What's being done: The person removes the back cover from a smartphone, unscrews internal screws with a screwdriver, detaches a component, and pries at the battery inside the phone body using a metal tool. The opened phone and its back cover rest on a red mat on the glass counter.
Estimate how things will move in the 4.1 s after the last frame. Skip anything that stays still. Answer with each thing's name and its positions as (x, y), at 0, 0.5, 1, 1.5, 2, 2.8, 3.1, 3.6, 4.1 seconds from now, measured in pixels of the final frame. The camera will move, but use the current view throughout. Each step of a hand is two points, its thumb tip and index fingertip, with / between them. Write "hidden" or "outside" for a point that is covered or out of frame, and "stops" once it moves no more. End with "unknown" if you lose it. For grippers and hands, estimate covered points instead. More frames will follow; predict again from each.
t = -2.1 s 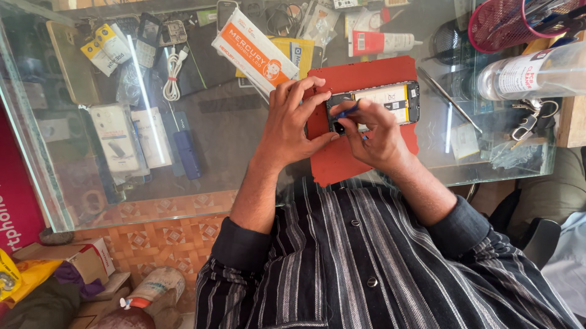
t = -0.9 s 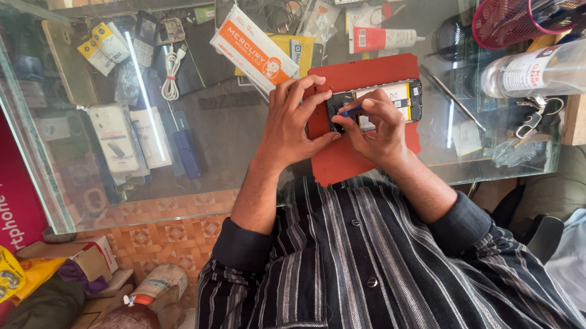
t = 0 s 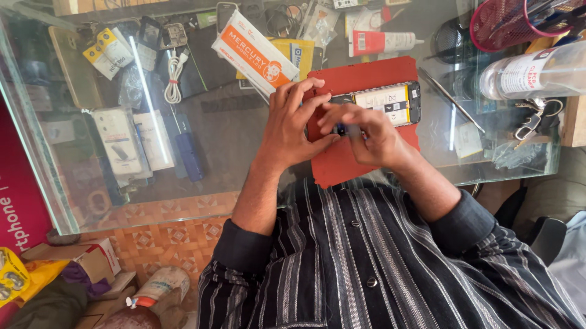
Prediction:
blue screwdriver: (342, 127) (322, 178) (327, 185) (374, 103) (356, 104) (347, 115) (343, 116) (338, 125) (346, 110)
right hand: (340, 126)/(339, 114) (344, 163)/(320, 156) (349, 184)/(341, 173) (354, 109)/(371, 74) (348, 114)/(372, 97) (334, 119)/(354, 109) (335, 128)/(348, 117) (337, 124)/(343, 114) (334, 120)/(354, 101)

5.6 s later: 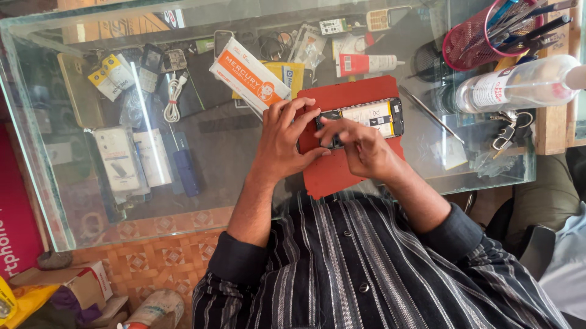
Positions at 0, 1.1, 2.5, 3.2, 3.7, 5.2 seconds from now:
blue screwdriver: (335, 137) (340, 127) (373, 115) stops
left hand: (329, 155)/(317, 111) (328, 154)/(314, 113) (335, 156)/(328, 109) (330, 152)/(325, 110) (334, 157)/(322, 106) (338, 148)/(321, 136)
right hand: (335, 137)/(341, 129) (334, 136)/(348, 116) (361, 124)/(396, 95) stops

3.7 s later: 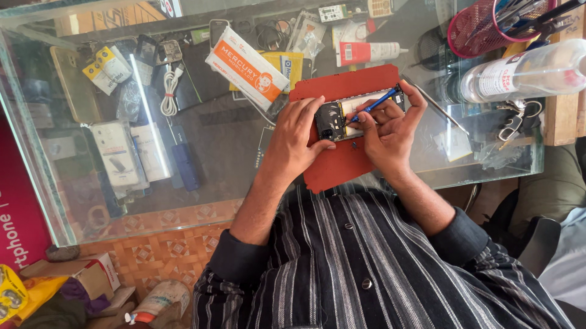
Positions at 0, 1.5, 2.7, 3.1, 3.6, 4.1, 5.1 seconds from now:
opened smartphone body: (359, 115) (358, 114) (356, 116) (357, 115) (357, 121) (362, 138) (362, 138)
blue screwdriver: (375, 104) (376, 102) (377, 102) (394, 116) (400, 104) (406, 93) (417, 87)
black plastic cover plate: (330, 122) (331, 120) (317, 85) (315, 92) (314, 90) (321, 98) (319, 101)
phone motherboard: hidden hidden (328, 122) (328, 122) (329, 125) (333, 143) (333, 143)
left hand: (335, 150)/(322, 97) (339, 140)/(322, 129) (308, 97)/(307, 92) (306, 113)/(313, 100) (301, 114)/(312, 98) (307, 123)/(320, 108) (312, 59)/(313, 61)
right hand: (363, 113)/(401, 84) (363, 114)/(401, 83) (362, 113)/(399, 82) (375, 120)/(399, 76) (366, 144)/(363, 96) (404, 114)/(401, 93) (404, 111)/(408, 95)

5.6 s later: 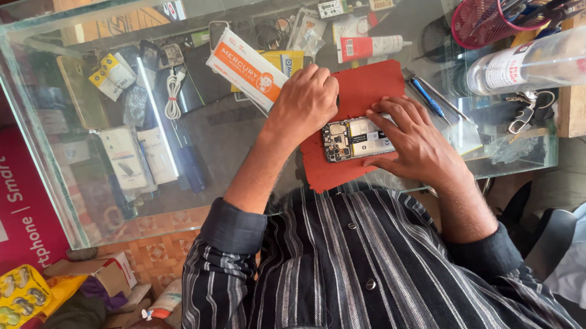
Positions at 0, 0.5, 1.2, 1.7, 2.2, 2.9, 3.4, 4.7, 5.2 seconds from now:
opened smartphone body: (364, 137) (369, 142) (348, 139) (350, 141) (352, 142) (347, 139) (350, 145) (346, 145) (343, 139)
phone motherboard: (336, 141) (341, 142) (349, 105) (351, 109) (358, 111) (350, 108) (355, 121) (365, 110) (366, 149)
left hand: (327, 96)/(328, 94) (302, 105)/(306, 94) (348, 139)/(347, 116) (354, 142)/(352, 121) (358, 144)/(354, 122) (340, 133)/(344, 111) (352, 147)/(354, 123) (344, 135)/(353, 117) (328, 142)/(329, 117)
right hand: (367, 164)/(369, 111) (368, 166)/(373, 117) (371, 131)/(371, 123) (363, 131)/(373, 125) (363, 135)/(367, 128) (357, 156)/(363, 150) (381, 122)/(389, 113) (386, 119)/(391, 99) (377, 157)/(381, 166)

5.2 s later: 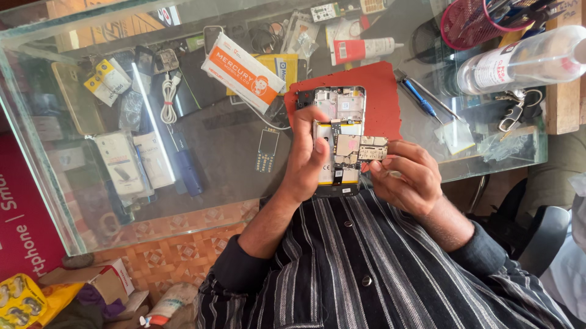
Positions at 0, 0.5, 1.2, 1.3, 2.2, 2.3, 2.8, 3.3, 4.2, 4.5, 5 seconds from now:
opened smartphone body: (338, 140) (337, 139) (333, 142) (332, 141) (327, 131) (327, 131) (326, 130) (336, 138) (342, 145) (339, 146) (347, 149)
phone motherboard: (361, 149) (353, 149) (362, 130) (363, 137) (336, 137) (336, 138) (334, 135) (368, 137) (403, 127) (405, 128) (502, 139)
left hand: (323, 143)/(324, 119) (341, 148)/(350, 138) (345, 155)/(341, 150) (361, 157)/(343, 145) (346, 138)/(340, 130) (348, 138)/(341, 130) (342, 133)/(341, 128) (312, 144)/(345, 131) (338, 148)/(317, 101) (338, 149)/(319, 102) (343, 150)/(328, 101)
right hand: (372, 157)/(376, 165) (384, 166)/(399, 131) (384, 137)/(384, 133) (383, 136)/(379, 133) (362, 142)/(365, 140) (362, 141)/(366, 140) (369, 133)/(370, 131) (377, 143)/(384, 135) (399, 138)/(411, 154) (401, 141)/(412, 155) (510, 142)/(540, 136)

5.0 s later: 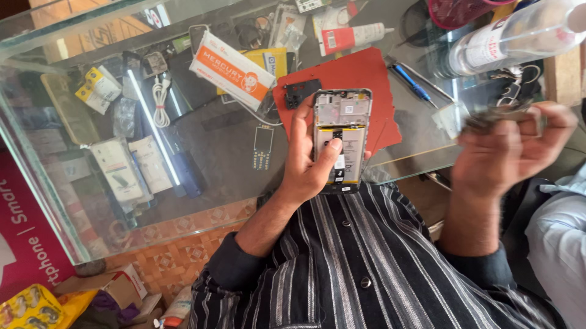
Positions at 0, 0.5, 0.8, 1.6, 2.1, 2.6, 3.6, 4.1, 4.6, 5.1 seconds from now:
opened smartphone body: (341, 140) (338, 138) (340, 137) (348, 139) (353, 142) (329, 140) (336, 135) (337, 136) (341, 135) (337, 138)
thin metal pry tool: (430, 84) (430, 84) (430, 84) (430, 84) (430, 84) (430, 84) (430, 84) (409, 74) (427, 61) (392, 129)
left hand: (336, 142)/(317, 92) (333, 142)/(316, 95) (335, 139)/(316, 92) (341, 144)/(318, 96) (344, 147)/(326, 100) (333, 133)/(322, 95) (353, 152)/(327, 102) (354, 154)/(327, 106) (357, 149)/(325, 105) (350, 157)/(323, 118)
right hand: (508, 122)/(539, 113) (578, 112)/(571, 107) outside/(585, 99) (375, 129)/(384, 126) (383, 120)/(394, 115) (375, 118)/(370, 122) (433, 98)/(439, 94) (428, 98)/(434, 98) (436, 83)/(439, 97) (376, 128)/(374, 126)

